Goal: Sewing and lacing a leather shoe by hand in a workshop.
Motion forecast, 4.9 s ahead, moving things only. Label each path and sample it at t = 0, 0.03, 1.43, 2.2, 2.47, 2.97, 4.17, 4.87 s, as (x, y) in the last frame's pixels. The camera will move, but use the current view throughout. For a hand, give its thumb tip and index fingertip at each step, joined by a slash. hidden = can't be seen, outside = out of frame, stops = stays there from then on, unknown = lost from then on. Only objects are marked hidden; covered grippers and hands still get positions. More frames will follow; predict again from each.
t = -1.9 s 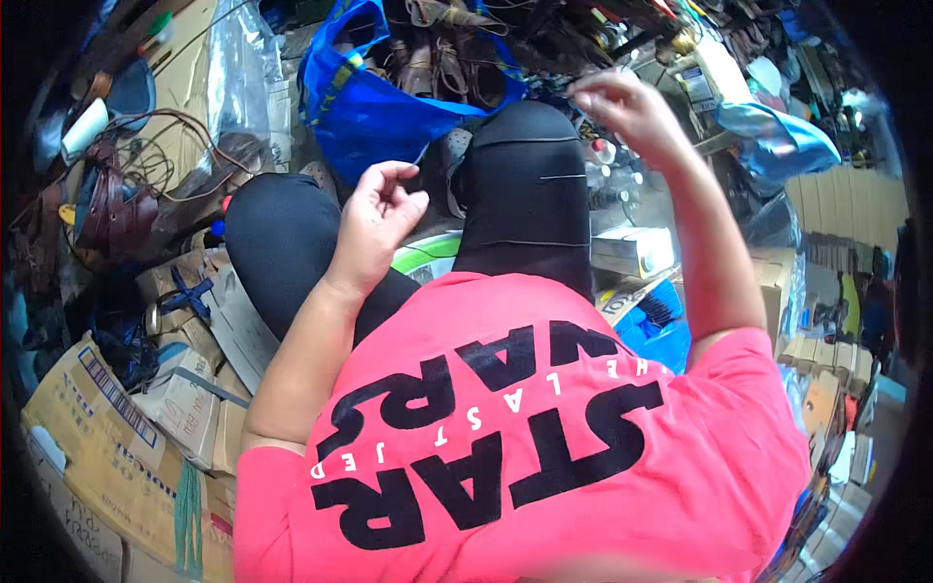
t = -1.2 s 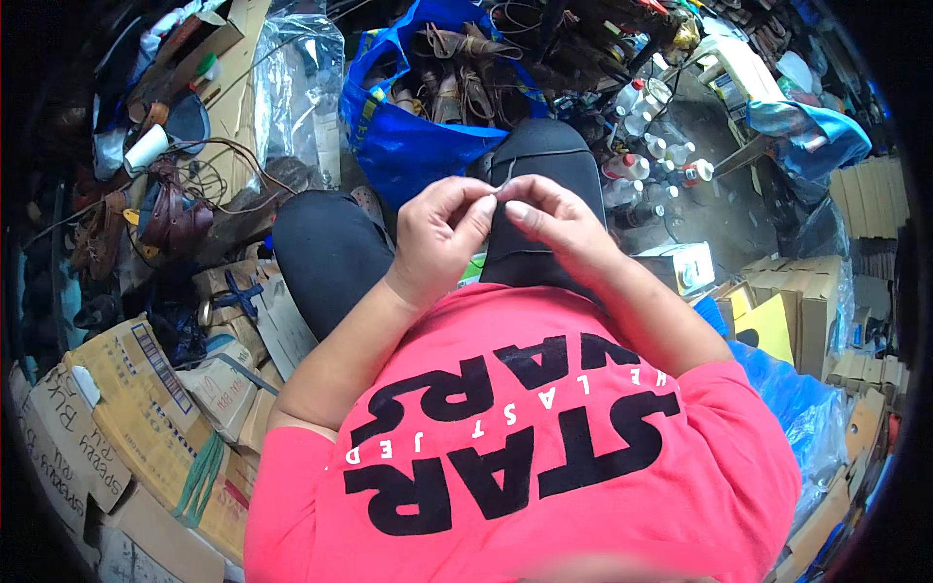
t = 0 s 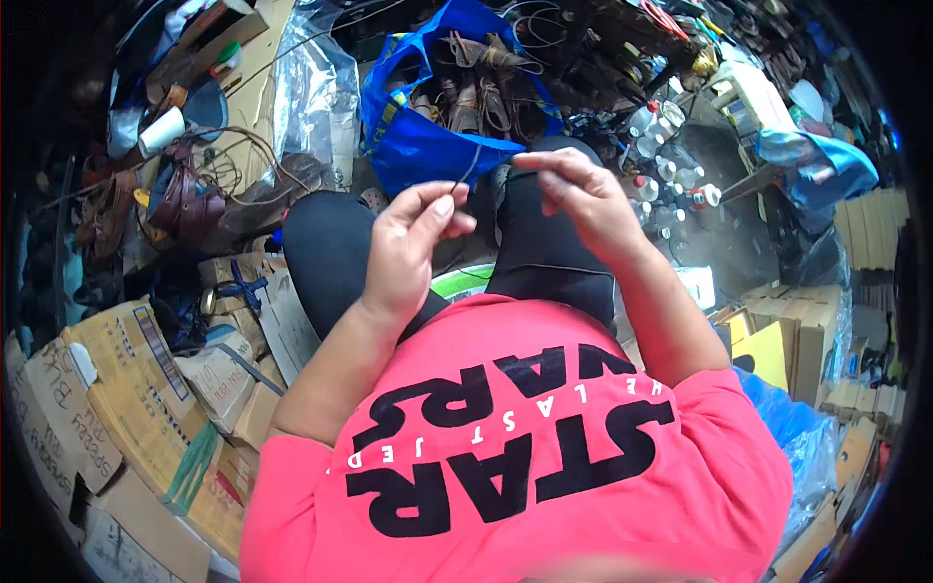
right hand: (543, 179)/(520, 162) (555, 172)/(535, 156) (487, 144)/(450, 114) (246, 103)/(260, 99) (246, 79)/(261, 82) (392, 367)/(378, 340) (486, 138)/(487, 153) (497, 66)/(494, 60)

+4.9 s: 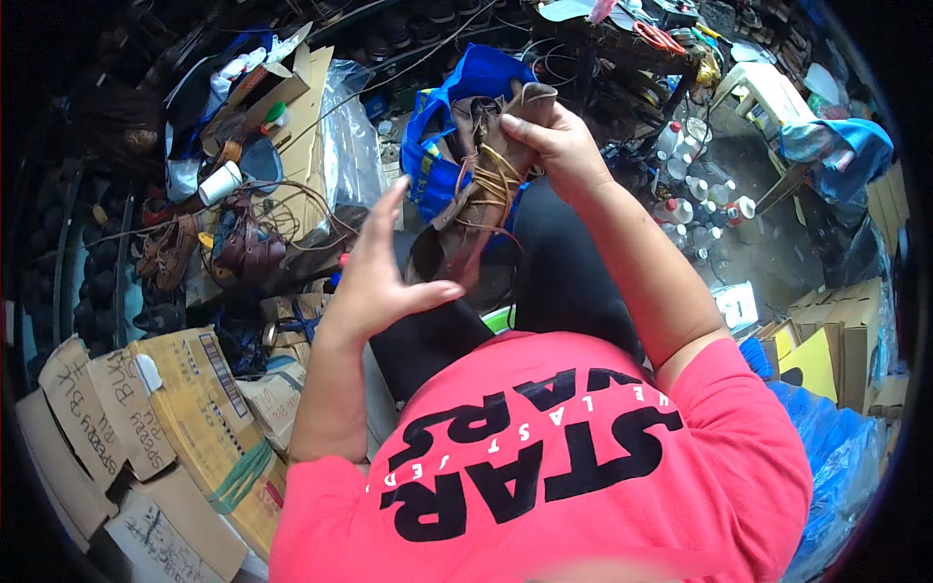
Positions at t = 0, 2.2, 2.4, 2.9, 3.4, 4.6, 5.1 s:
brown leather shoe upper: (481, 189) (493, 198) (522, 239) (501, 233) (511, 226) (521, 232) (506, 243)
tan waxed stitching thread: (493, 178) hidden (606, 279) (540, 239) (539, 216) (531, 258) (531, 258)
left hand: (450, 286)/(406, 186) (474, 259)/(452, 196) (526, 291)/(489, 227) (587, 311)/(593, 300) (511, 203)/(504, 192) (542, 289)/(520, 223) (528, 278)/(487, 230)

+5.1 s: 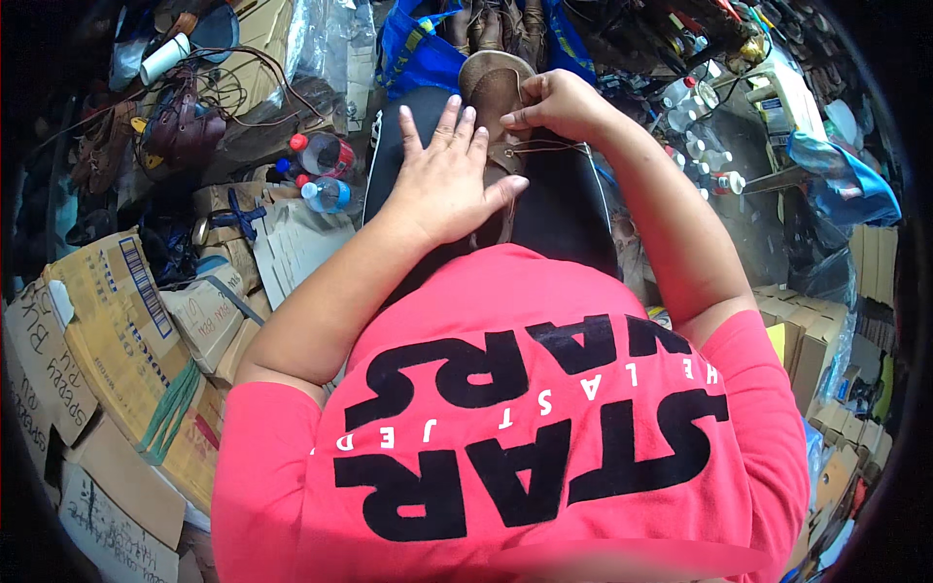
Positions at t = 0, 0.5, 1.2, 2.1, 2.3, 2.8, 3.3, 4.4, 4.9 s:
brown leather shoe upper: (499, 138) (498, 111) (490, 157) stops
tan waxed stitching thread: (547, 146) (547, 146) (547, 133) (810, 383) (436, 220) (387, 250) (417, 219) (494, 150) (490, 158)
left hand: (518, 183)/(476, 121) (522, 153)/(489, 112) (495, 131)/(488, 125) (42, 418)/(41, 394) (187, 252)/(202, 259) (86, 366)/(90, 222) (117, 299)/(111, 269) (466, 185)/(449, 163) (385, 213)/(384, 200)
right hand: (512, 123)/(528, 118) (515, 99)/(525, 95) (533, 163)/(539, 157) (825, 184)/(819, 168) (741, 180)/(726, 168) (567, 187)/(576, 155) (716, 199)/(707, 195) (541, 145)/(545, 124) (621, 200)/(617, 197)

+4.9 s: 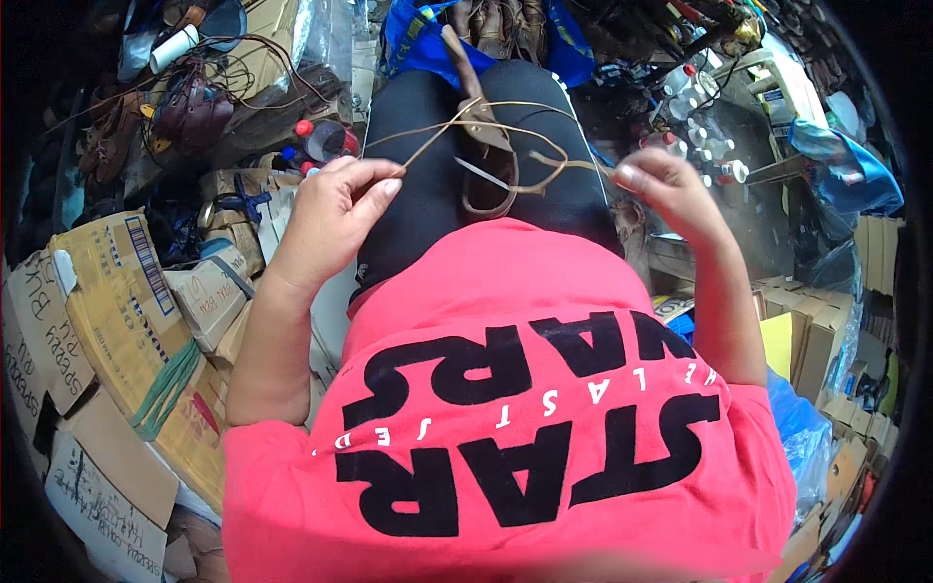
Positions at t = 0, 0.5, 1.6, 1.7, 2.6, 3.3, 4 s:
brown leather shoe upper: (483, 131) (488, 161) (485, 128) (485, 128) (490, 114) (502, 124) (489, 127)
tan waxed stitching thread: (488, 127) (538, 174) (483, 105) (486, 105) (461, 114) (461, 114) (454, 110)
metal sewing needle: (481, 173) hidden (477, 197) hidden hidden hidden (502, 91)
metal sewing needle: hidden hidden hidden (525, 67) hidden hidden (510, 107)
left hand: (386, 183)/(386, 172) (525, 131)/(530, 118) (465, 205)/(457, 187) (468, 209)/(461, 197) (473, 62)/(468, 35) (484, 52)/(471, 41) (492, 96)/(495, 85)
right hand: (620, 169)/(616, 169) (558, 184)/(561, 164) (561, 139)/(557, 125) (542, 97)/(539, 80) (496, 94)/(503, 79) (504, 101)/(527, 95) (531, 112)/(527, 104)

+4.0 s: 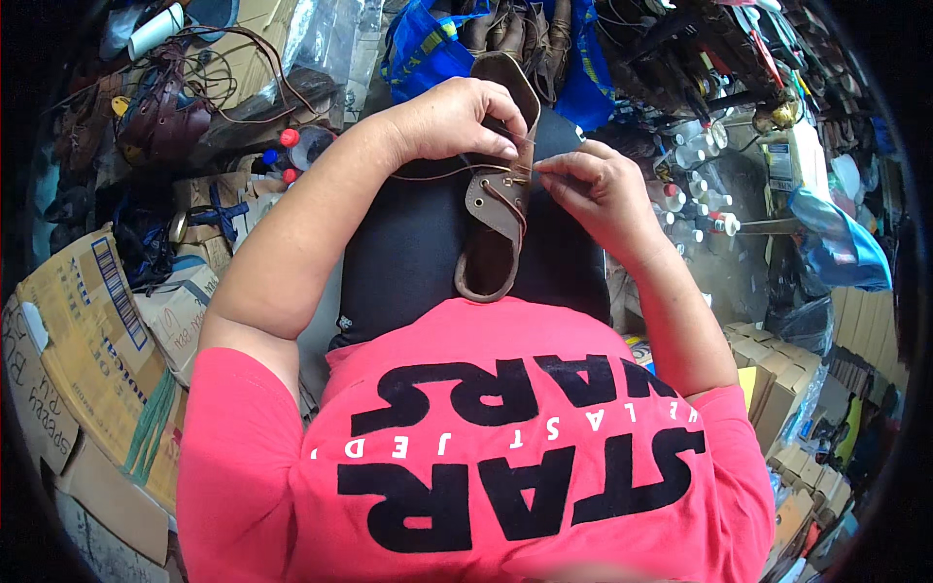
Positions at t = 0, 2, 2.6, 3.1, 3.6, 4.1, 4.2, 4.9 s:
tan waxed stitching thread: (466, 171) (477, 163) (489, 162) (495, 163) (529, 177) (522, 180) (520, 178) (458, 162)
metal sewing needle: (522, 147) (530, 153) (529, 146) (532, 148) (488, 144) hidden hidden hidden
left hand: (509, 152)/(515, 139) (512, 161)/(532, 154) (511, 155)/(534, 152) (514, 155)/(534, 152) (490, 153)/(475, 136) (482, 200)/(485, 194) (481, 200)/(484, 197) (392, 120)/(375, 125)
right hand: (550, 182)/(547, 171) (558, 181)/(547, 168) (564, 168)/(546, 160) (564, 168)/(546, 157) (556, 177)/(537, 164) (552, 174)/(533, 163) (552, 172)/(533, 161) (554, 200)/(530, 178)

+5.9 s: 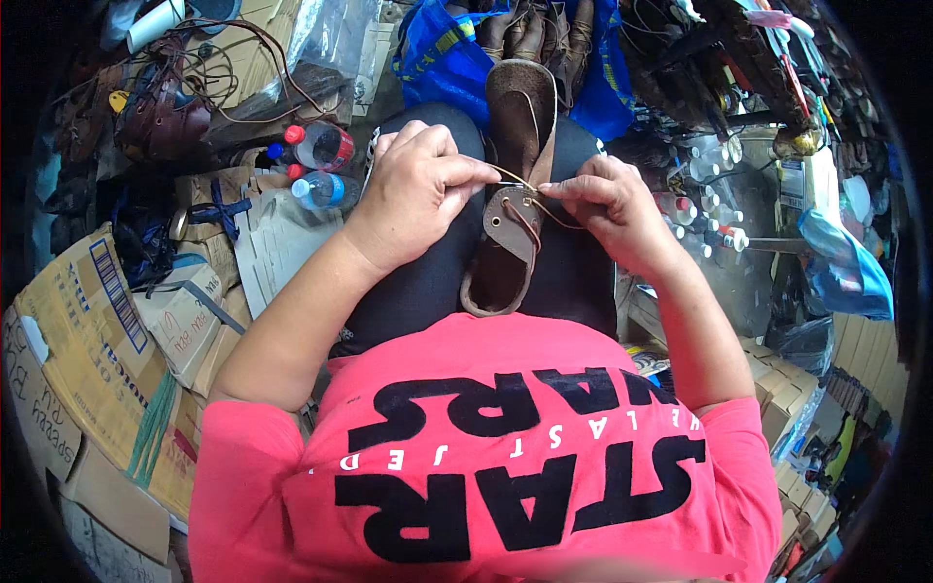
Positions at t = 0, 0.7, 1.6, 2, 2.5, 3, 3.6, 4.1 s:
tan waxed stitching thread: (525, 187) (524, 187) (525, 185) (521, 182) (517, 178) (537, 180) (552, 193) (519, 165)
metal sewing needle: (503, 184) (510, 189) (510, 183) (521, 184) (533, 185) hidden hidden hidden
left hand: (469, 187)/(489, 177) (465, 189)/(489, 181) (472, 192)/(489, 183) (477, 185)/(487, 174) (491, 191)/(494, 175) (487, 187)/(480, 177) (475, 176)/(493, 173) (481, 171)/(495, 169)
right hand: (578, 209)/(551, 192) (585, 203)/(548, 189) (559, 204)/(540, 183) (560, 204)/(541, 177) (542, 196)/(534, 178) (555, 183)/(564, 181) (584, 167)/(589, 156) (552, 185)/(550, 176)

